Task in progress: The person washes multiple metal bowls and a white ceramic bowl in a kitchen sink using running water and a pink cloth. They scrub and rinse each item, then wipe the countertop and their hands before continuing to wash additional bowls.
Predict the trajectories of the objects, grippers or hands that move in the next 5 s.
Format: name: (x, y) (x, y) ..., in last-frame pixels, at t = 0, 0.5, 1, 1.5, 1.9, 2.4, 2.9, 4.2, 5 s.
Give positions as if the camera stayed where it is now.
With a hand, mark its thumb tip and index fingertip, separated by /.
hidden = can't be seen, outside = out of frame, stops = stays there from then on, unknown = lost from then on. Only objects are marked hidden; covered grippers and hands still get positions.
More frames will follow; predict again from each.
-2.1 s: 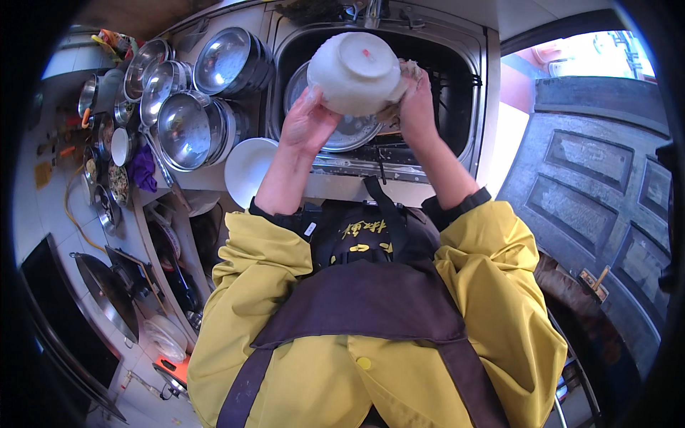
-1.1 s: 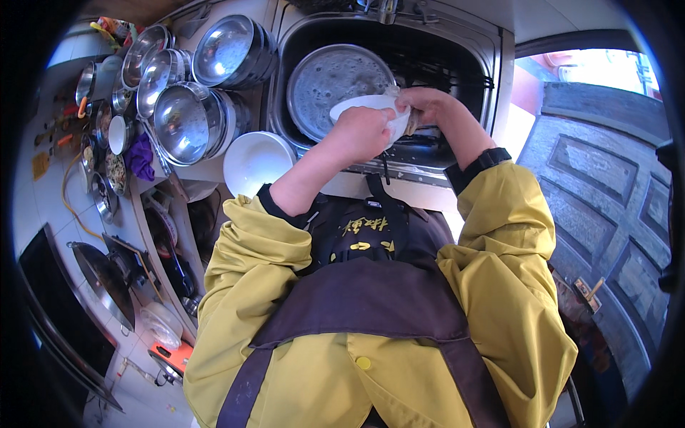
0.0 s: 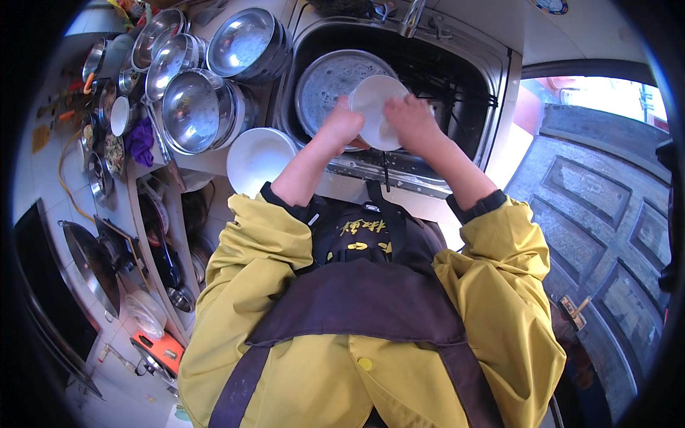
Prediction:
small white ceramic bowl: (379, 110) (375, 108) (375, 103) (372, 103) (362, 85) (347, 88) hidden hidden hidden
large white bowl: (261, 162) (261, 162) (261, 162) (261, 162) (261, 162) (272, 162) (348, 136) (440, 135) (445, 126)
beige dishcloth: (398, 116) (412, 108) (495, 55) (501, 58) stops
stack of wide steel bowls: (202, 111) (202, 111) (202, 111) (202, 111) (202, 111) (202, 111) (202, 111) (202, 111) (240, 114)
left hand: (364, 116)/(362, 98) (356, 118)/(360, 97) (360, 117)/(350, 100) (361, 114)/(347, 108) (284, 157)/(285, 148) (260, 179)/(259, 167) (320, 151)/(315, 118) (294, 153)/(299, 149) (228, 123)/(245, 112)
right hand: (401, 127)/(393, 113) (416, 122)/(408, 101) (461, 50)/(468, 39) (394, 109)/(383, 91) (380, 89)/(373, 63) (356, 101)/(363, 85) (376, 145)/(365, 122) (428, 122)/(423, 124) (282, 91)/(280, 96)

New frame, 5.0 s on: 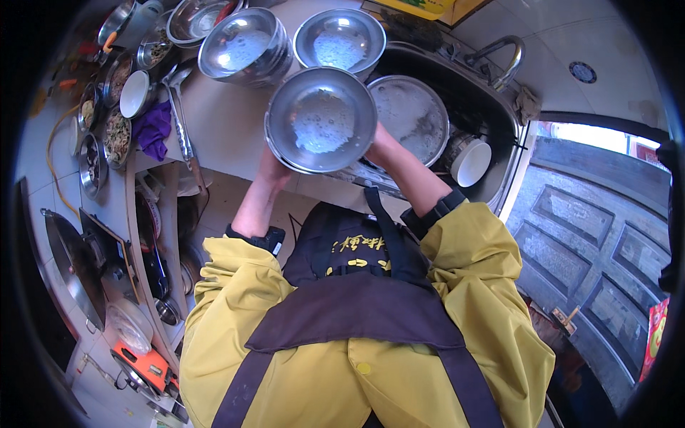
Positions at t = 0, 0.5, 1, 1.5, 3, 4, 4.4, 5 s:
stack of wide steel bowls: (321, 120) (422, 143) (470, 154) (498, 189) (451, 179) stops
stack of steel bowls: (339, 44) (339, 44) (339, 44) (339, 44) (339, 44) (404, 126) (405, 123) (402, 120)
left hand: (279, 125)/(294, 117) (350, 124)/(370, 130) (404, 119)/(411, 122) (464, 147)/(464, 156) (286, 85)/(302, 88) (386, 112)/(362, 95) (395, 119)/(367, 93) (249, 106)/(260, 107)
right hand: (350, 104)/(336, 108) (427, 125)/(404, 118) (464, 145)/(451, 132) (506, 180)/(496, 166) (402, 64)/(402, 54) (415, 123)/(412, 109) (426, 113)/(428, 109) (399, 74)/(397, 66)

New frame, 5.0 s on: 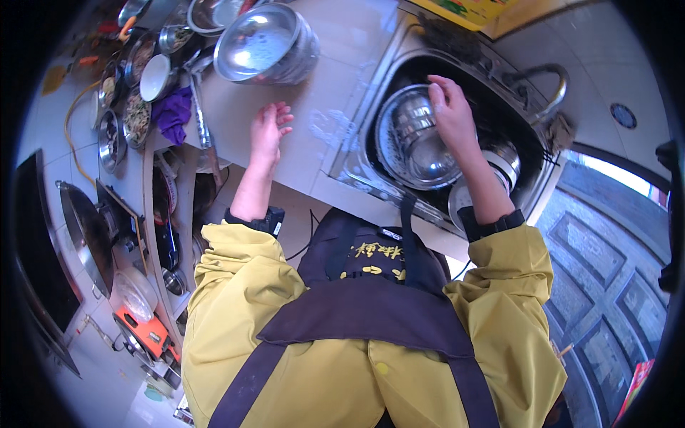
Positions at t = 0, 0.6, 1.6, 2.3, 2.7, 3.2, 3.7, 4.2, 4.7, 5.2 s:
stack of steel bowls: (267, 45) (295, 45) (498, 155) (519, 145) (526, 144) (523, 137) stops
left hand: (271, 102)/(284, 103) (270, 41)/(299, 40) (489, 117)/(474, 94) (511, 137)/(512, 108) (512, 147)/(514, 117) (458, 138)/(450, 130) (387, 121)/(389, 127) (383, 126)/(384, 132) (418, 125)/(419, 137) (436, 156)/(432, 161)
right hand: (432, 88)/(431, 78) (331, 54)/(338, 33) (498, 155)/(495, 139) (522, 164)/(521, 158) (530, 165)/(526, 169) (551, 176)/(544, 176) (491, 141)/(485, 135) (562, 148)/(561, 143) (574, 211)/(558, 181) (483, 267)/(473, 261)

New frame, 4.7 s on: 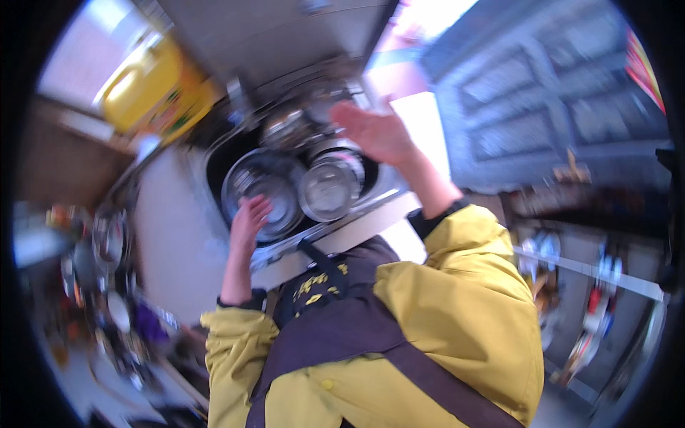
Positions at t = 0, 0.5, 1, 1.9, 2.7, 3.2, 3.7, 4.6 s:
pink cloth: hidden hidden hidden hidden (605, 181) (549, 187) (381, 203) (269, 231)
left hand: (242, 199)/(260, 199) (275, 199)/(283, 201) (368, 198)/(367, 200) (462, 199)/(450, 199) (462, 204)/(451, 205) (497, 201)/(487, 192) (350, 206)/(350, 192) (259, 237)/(258, 223)
right hand: (378, 102)/(339, 108) (391, 216)/(384, 220) (487, 198)/(479, 196) (566, 178)/(562, 176) (606, 189)/(608, 187) (567, 192)/(563, 184) (417, 181)/(407, 178) (270, 203)/(264, 204)

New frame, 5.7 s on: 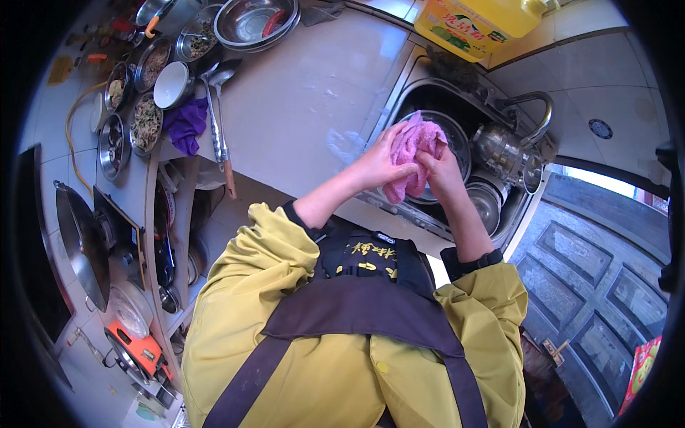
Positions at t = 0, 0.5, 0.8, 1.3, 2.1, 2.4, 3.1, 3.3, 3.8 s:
pink cloth: (413, 153) (422, 154) (430, 151) (349, 130) (279, 140) (280, 138) (291, 138) (291, 134) (296, 142)
grey scouring cloth: (320, 12) (320, 12) (320, 12) (320, 12) (297, 70) (371, 136) (394, 106) (374, 83) (391, 154)
left hand: (417, 172)/(407, 123) (424, 143)/(420, 126) (431, 137)/(430, 121) (341, 120)/(336, 108) (268, 134)/(265, 126) (269, 130)/(268, 122) (280, 126)/(278, 118) (281, 123)/(279, 115) (287, 129)/(286, 121)
right hand: (419, 153)/(418, 137) (474, 146)/(470, 142) (501, 143)/(500, 142) (376, 83)/(381, 66) (316, 77)/(311, 72) (385, 141)/(382, 139) (417, 112)/(410, 106) (382, 97)/(382, 91) (399, 163)/(397, 159)

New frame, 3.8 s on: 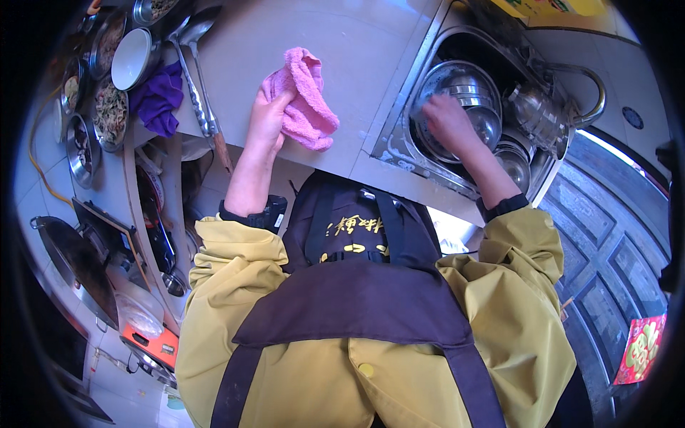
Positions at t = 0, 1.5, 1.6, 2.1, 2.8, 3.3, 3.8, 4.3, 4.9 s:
pink cloth: (304, 98) (330, 54) (325, 39) (389, 39) (410, 55) (350, 23) (280, 32) (249, 102) (293, 73)
grey scouring cloth: (422, 109) (434, 96) stops
left hand: (292, 83)/(288, 72) (359, 56)/(356, 30) (344, 31)/(341, 10) (412, 39)/(414, 20) (425, 68)/(439, 46) (364, 25)/(369, 3) (303, 28)/(294, 5) (274, 95)/(252, 74) (324, 72)/(305, 43)
right hand: (428, 118)/(426, 114) (354, 87)/(359, 57) (357, 76)/(362, 47) (409, 60)/(419, 37) (419, 60)/(423, 42) (358, 56)/(366, 26) (329, 66)/(333, 40) (266, 100)/(259, 71) (306, 91)/(312, 60)

